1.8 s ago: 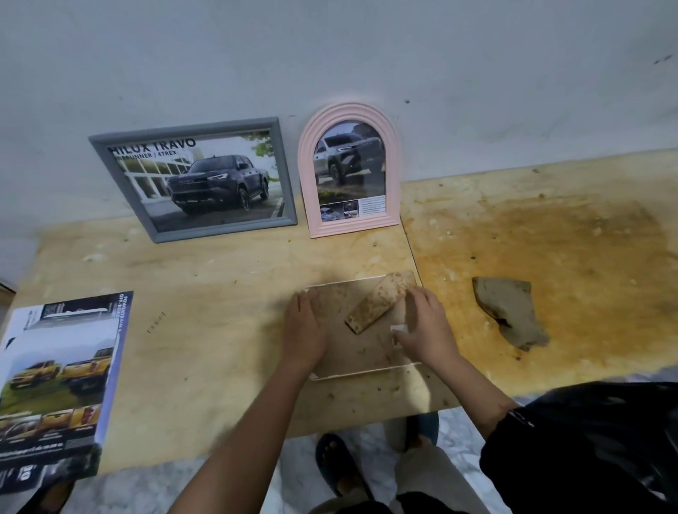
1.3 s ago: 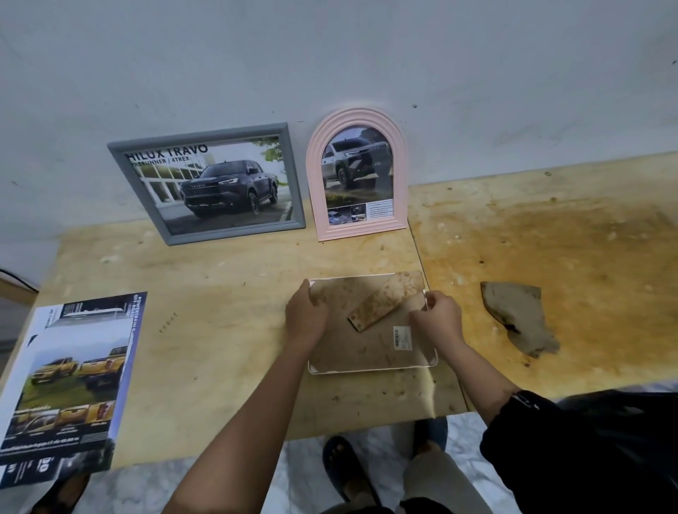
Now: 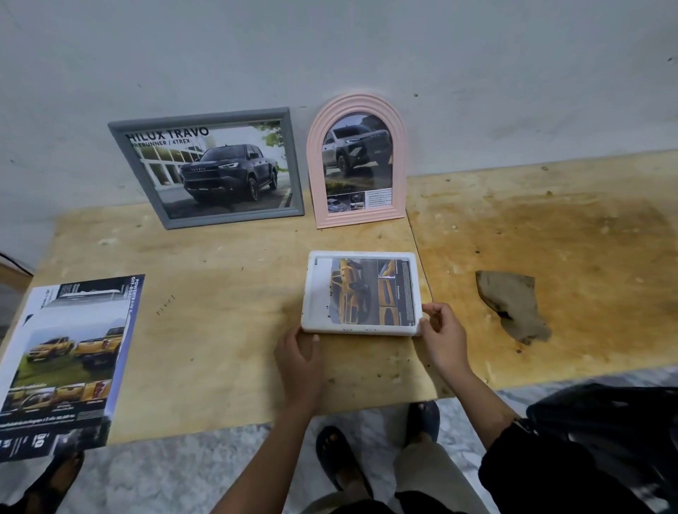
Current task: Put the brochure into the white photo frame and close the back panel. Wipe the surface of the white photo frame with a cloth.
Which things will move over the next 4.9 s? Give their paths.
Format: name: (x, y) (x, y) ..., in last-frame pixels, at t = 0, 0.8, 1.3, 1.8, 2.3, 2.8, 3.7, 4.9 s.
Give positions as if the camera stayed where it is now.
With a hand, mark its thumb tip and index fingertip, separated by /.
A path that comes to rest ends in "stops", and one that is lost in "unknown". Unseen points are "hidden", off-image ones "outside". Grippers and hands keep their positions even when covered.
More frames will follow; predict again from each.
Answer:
brown cloth: (512, 303) (487, 300) (430, 288) (431, 237) (347, 251) (307, 272) (305, 305) (429, 312)
left hand: (315, 335)/(301, 327) (317, 331)/(306, 327) (317, 335)/(303, 326) (321, 335)/(306, 321) (322, 332)/(307, 319) (317, 333)/(301, 322) (311, 340)/(308, 329) (321, 327)/(309, 301)
right hand: (423, 319)/(422, 308) (487, 300)/(492, 310) (456, 276)/(432, 275) (435, 223)/(431, 223) (330, 260)/(327, 254) (301, 287)/(298, 284) (306, 320)/(299, 310) (409, 323)/(413, 302)

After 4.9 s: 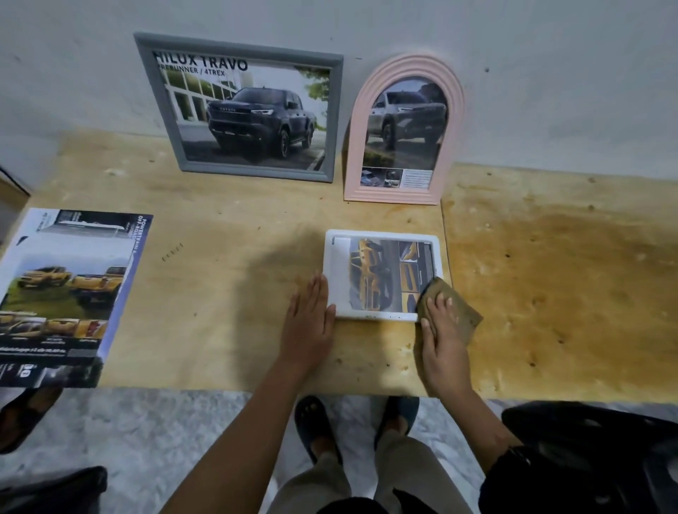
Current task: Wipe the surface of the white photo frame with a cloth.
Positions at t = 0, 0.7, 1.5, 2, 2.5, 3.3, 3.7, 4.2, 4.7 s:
brown cloth: (450, 312) (401, 320) (373, 315) (422, 317) (458, 291) (439, 259) (426, 230) (400, 258) (355, 264)
right hand: (424, 318)/(430, 298) (373, 329)/(372, 301) (352, 325)/(347, 316) (405, 329)/(397, 317) (472, 281)/(475, 267) (433, 264)/(439, 256) (440, 226)/(438, 216) (383, 268)/(379, 246) (350, 285)/(337, 266)

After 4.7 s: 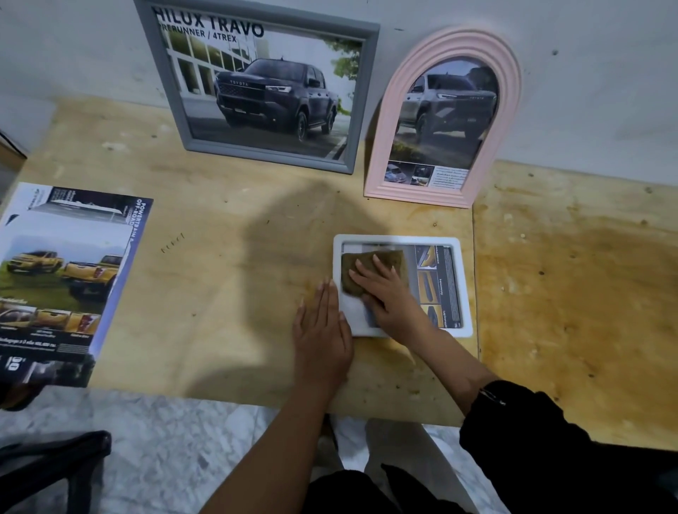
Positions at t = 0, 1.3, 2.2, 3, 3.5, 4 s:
white photo frame: (400, 285) (400, 285) (400, 285) (400, 285) (406, 298) (444, 249)
brown cloth: (373, 271) (429, 285) (361, 259) (533, 319) (532, 336) (532, 336)
left hand: (339, 311)/(331, 290) (337, 312)/(330, 285) (337, 317)/(330, 293) (346, 317)/(327, 288) (344, 320)/(334, 292) (369, 230)/(379, 228)
right hand: (365, 293)/(353, 270) (434, 310)/(411, 288) (356, 266)/(344, 250) (521, 340)/(526, 308) (473, 340)/(474, 340) (491, 310)/(496, 297)

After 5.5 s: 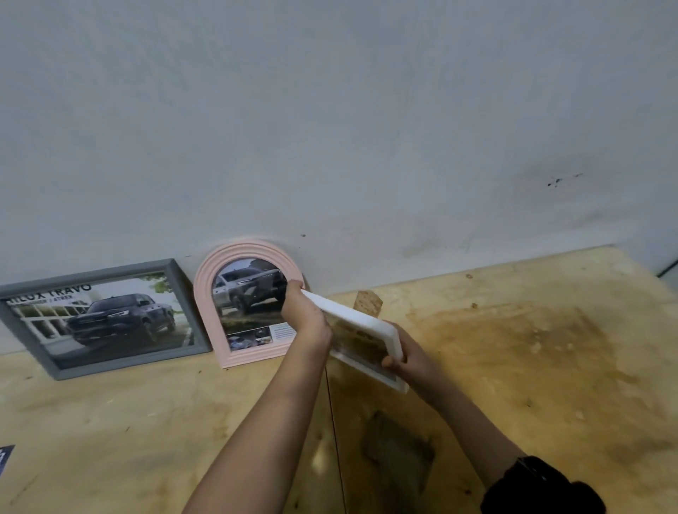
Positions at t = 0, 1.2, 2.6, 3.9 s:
white photo frame: (355, 339) (383, 310) (367, 329) (367, 329)
brown cloth: (398, 456) (398, 456) (288, 486) (249, 443)
left hand: (306, 282)/(311, 289) (340, 312)/(347, 310) outside/(215, 475) (205, 465)/(219, 456)
right hand: (380, 358)/(368, 323) (411, 325)/(412, 318) (267, 507)/(271, 473) (275, 442)/(266, 440)

